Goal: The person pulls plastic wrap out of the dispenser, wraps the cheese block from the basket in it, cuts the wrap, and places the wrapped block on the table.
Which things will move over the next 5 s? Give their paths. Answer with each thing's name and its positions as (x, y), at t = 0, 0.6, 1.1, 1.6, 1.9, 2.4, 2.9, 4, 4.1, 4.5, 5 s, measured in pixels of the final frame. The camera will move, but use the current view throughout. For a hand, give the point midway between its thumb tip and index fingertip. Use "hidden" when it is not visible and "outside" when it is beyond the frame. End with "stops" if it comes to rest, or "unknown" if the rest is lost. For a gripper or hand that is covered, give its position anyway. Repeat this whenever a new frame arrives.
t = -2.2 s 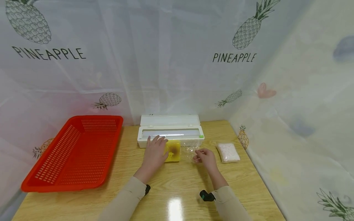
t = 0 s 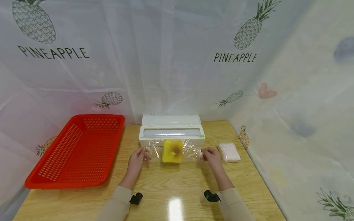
yellow cheese block: (173, 151) (172, 150) (174, 149) (173, 151) (173, 151) (173, 149) (174, 149) (181, 140) stops
clear plastic wrap sheet: (174, 151) (174, 151) (175, 150) (173, 152) (173, 153) (173, 151) (174, 151) (174, 152) (175, 152) (177, 152) (183, 152)
left hand: (146, 152) (144, 149) (144, 147) (145, 151) (146, 151) (146, 150) (148, 148) (150, 140) (157, 138) (185, 133) (202, 137)
right hand: (203, 152) (204, 151) (205, 151) (201, 153) (200, 153) (201, 151) (199, 149) (205, 143) (204, 142) stops

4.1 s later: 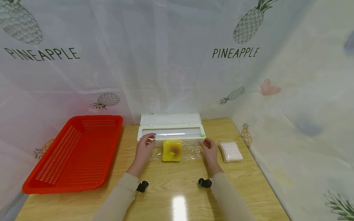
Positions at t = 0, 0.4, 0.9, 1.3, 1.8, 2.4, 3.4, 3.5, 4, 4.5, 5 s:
clear plastic wrap sheet: (174, 152) (176, 152) (183, 152) (185, 153) (184, 153) (179, 153) (174, 152) stops
green slide cutter: (202, 135) (202, 135) (202, 135) (203, 135) (202, 135) (195, 135) (176, 136) (174, 136) (159, 137) (144, 138) (140, 138)
left hand: (155, 139) (184, 134) (202, 137) (204, 137) (204, 137) (196, 139) (176, 139) (174, 139) (159, 140) (143, 140) (140, 139)

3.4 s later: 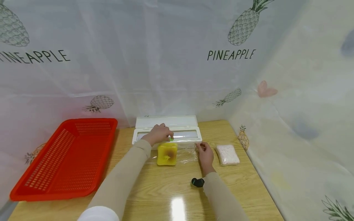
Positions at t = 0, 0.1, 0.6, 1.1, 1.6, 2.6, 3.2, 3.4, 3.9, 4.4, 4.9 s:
yellow cheese block: (167, 155) (167, 155) (167, 155) (167, 155) (167, 155) (167, 155) (167, 157) (166, 157) (166, 162) (169, 165) (161, 175)
clear plastic wrap sheet: (170, 155) (170, 154) (169, 155) (169, 155) (169, 156) (170, 155) (170, 156) (169, 157) (170, 161) (171, 163) (165, 172)
green slide cutter: (171, 139) (170, 139) (155, 140) (138, 141) (135, 141) stops
left hand: (172, 142) (170, 142) (155, 144) (138, 144) (135, 142) (166, 150) (166, 152) (167, 151) (169, 156) (169, 162) (163, 167)
right hand: (199, 144) (199, 144) (199, 144) (199, 144) (198, 145) (198, 145) (199, 145) (200, 145) (202, 142) (171, 162) (167, 166)

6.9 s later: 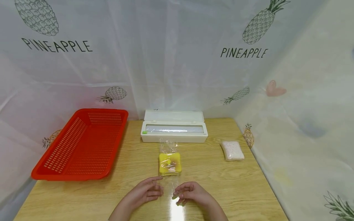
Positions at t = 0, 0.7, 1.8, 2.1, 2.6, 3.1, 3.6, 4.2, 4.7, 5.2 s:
yellow cheese block: (170, 163) (170, 163) (170, 162) (170, 163) (170, 163) (169, 163) (161, 161) (158, 159) (167, 159) (165, 160)
clear plastic wrap sheet: (170, 165) (170, 160) (170, 160) (170, 160) (170, 160) (170, 159) (164, 158) (164, 165) (169, 166) (168, 167)
left hand: (159, 183) (162, 170) (166, 166) (166, 165) (166, 165) (161, 161) (153, 162) (153, 154) (164, 152) (158, 151)
right hand: (178, 197) (180, 175) (171, 169) (170, 166) (170, 166) (176, 168) (178, 174) (181, 170) (186, 170) (184, 176)

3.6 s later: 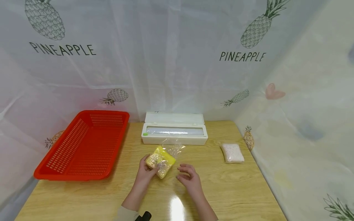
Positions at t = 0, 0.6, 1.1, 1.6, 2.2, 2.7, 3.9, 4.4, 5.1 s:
clear plastic wrap sheet: (164, 159) (163, 166) (169, 167) (168, 168) (166, 168) (166, 168) (165, 160) stops
left hand: (154, 163) (153, 155) (164, 153) (159, 153) (156, 180) (161, 192) (157, 160) stops
right hand: (178, 175) (181, 171) (186, 171) (184, 177) (180, 187) (181, 189) (176, 157) (174, 154) (168, 159)

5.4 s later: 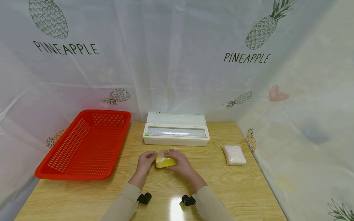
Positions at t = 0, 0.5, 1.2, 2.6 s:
yellow cheese block: (166, 160) (168, 161) (172, 165) hidden
clear plastic wrap sheet: (166, 159) (168, 161) (172, 165) hidden
left hand: (157, 156) (159, 151) (170, 157) unknown
right hand: (165, 163) (170, 159) (176, 154) unknown

